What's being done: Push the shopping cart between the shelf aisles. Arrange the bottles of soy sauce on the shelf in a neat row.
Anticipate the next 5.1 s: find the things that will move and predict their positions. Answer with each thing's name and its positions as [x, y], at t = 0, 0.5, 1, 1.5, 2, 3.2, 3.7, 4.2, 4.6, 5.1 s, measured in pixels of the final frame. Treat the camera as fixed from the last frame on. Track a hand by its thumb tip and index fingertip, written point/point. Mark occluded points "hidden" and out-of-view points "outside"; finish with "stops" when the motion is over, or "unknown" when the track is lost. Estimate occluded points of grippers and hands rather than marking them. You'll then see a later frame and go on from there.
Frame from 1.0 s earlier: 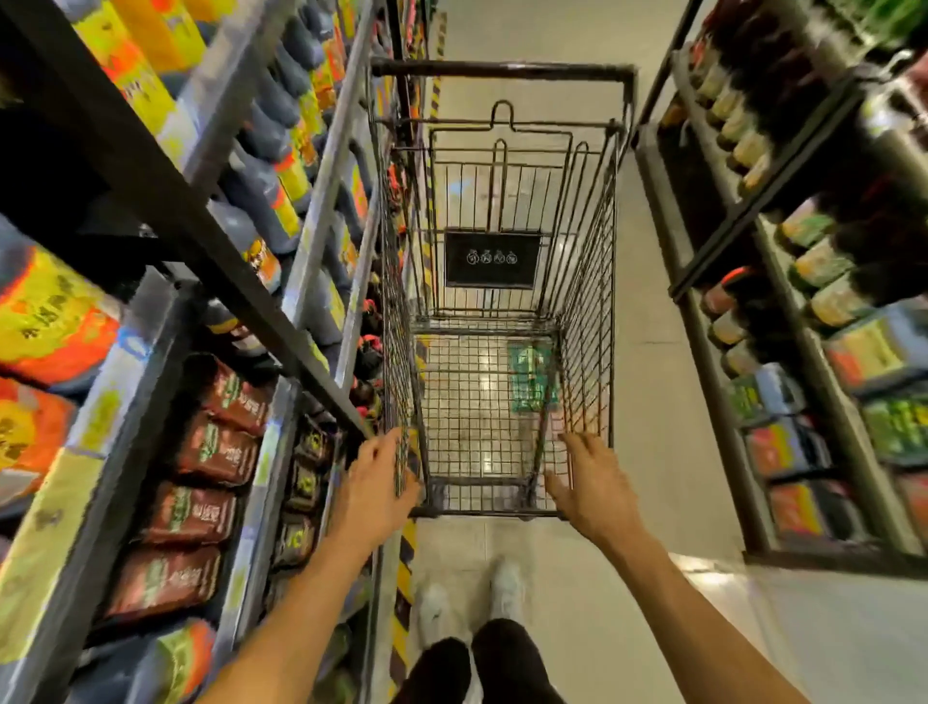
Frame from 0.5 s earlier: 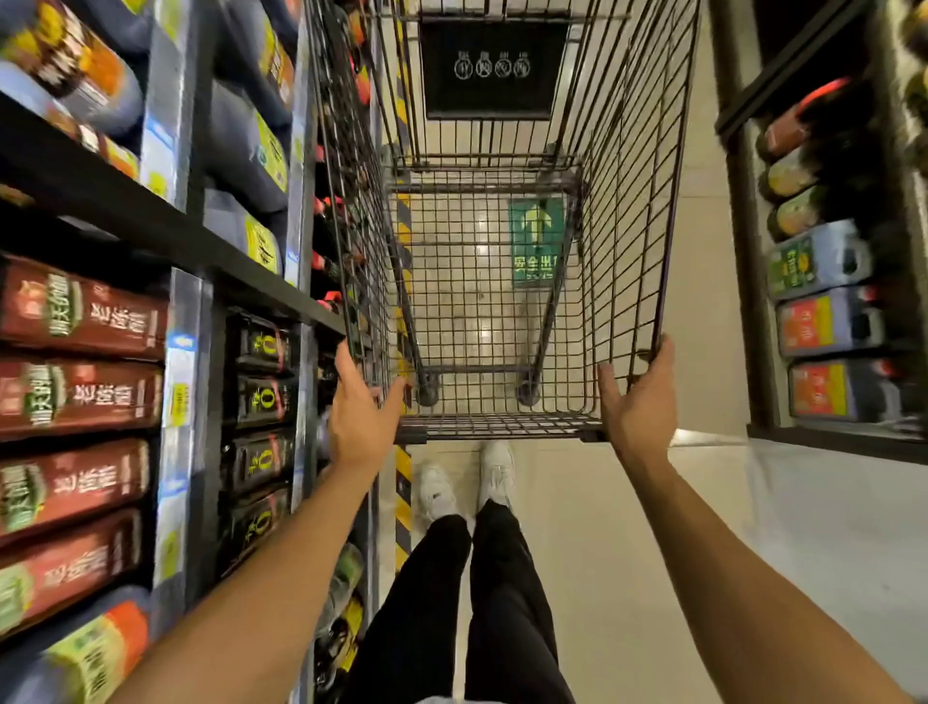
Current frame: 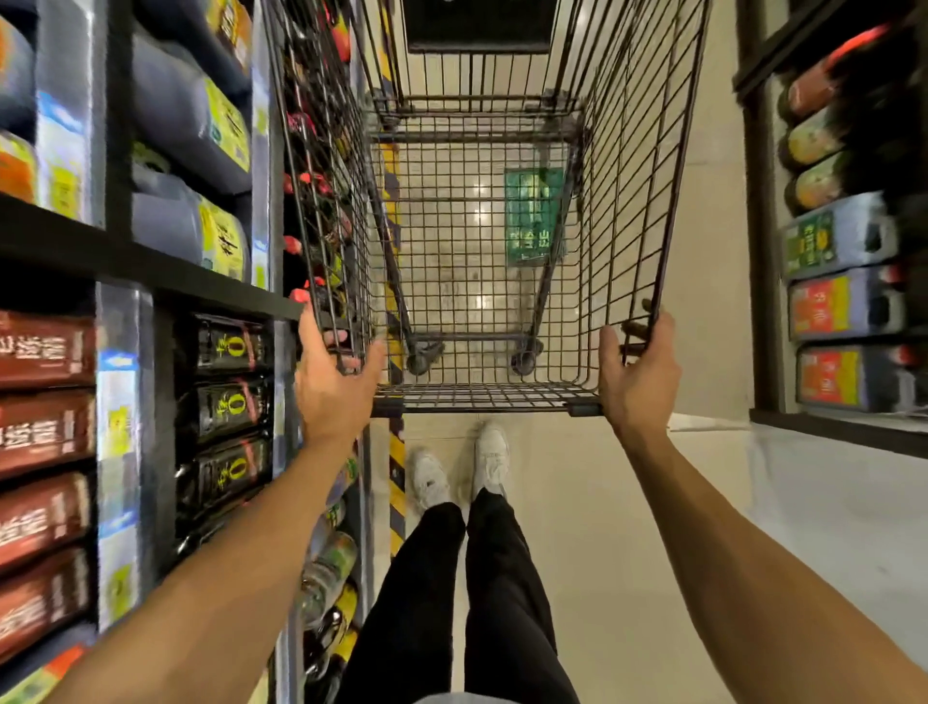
black wire shopping cart: [486, 181] [498, 83] outside outside outside outside outside outside outside hidden
left hand: [378, 338]/[305, 299] [374, 253]/[305, 208] [385, 140]/[313, 87] outside outside outside outside outside outside unknown
right hand: [610, 326]/[644, 303] [608, 243]/[638, 230] [612, 127]/[642, 117] outside outside outside outside outside outside unknown

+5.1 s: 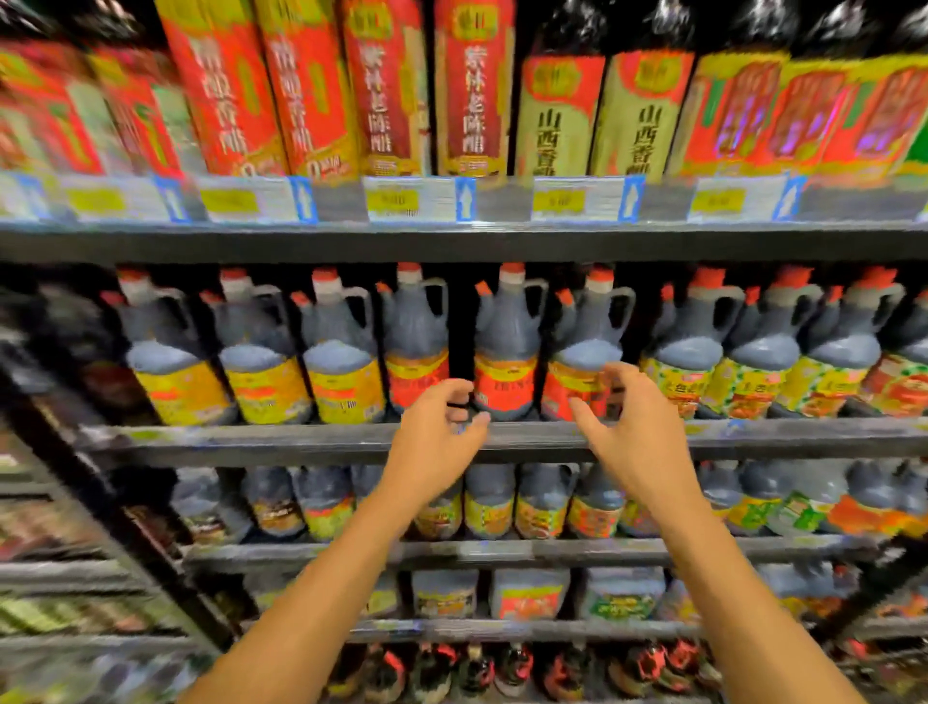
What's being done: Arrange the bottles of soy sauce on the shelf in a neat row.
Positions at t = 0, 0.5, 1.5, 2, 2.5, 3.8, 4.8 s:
left hand: [484, 414]/[472, 386] [528, 376]/[467, 348] [493, 402]/[468, 366] [354, 415]/[341, 396] [350, 404]/[308, 371] [282, 423]/[277, 419] [184, 404]/[163, 369]
right hand: [573, 402]/[600, 371] [550, 388]/[597, 364] [575, 408]/[609, 373] [447, 408]/[461, 377] [384, 381]/[442, 370] [373, 423]/[387, 421] [232, 391]/[297, 365]

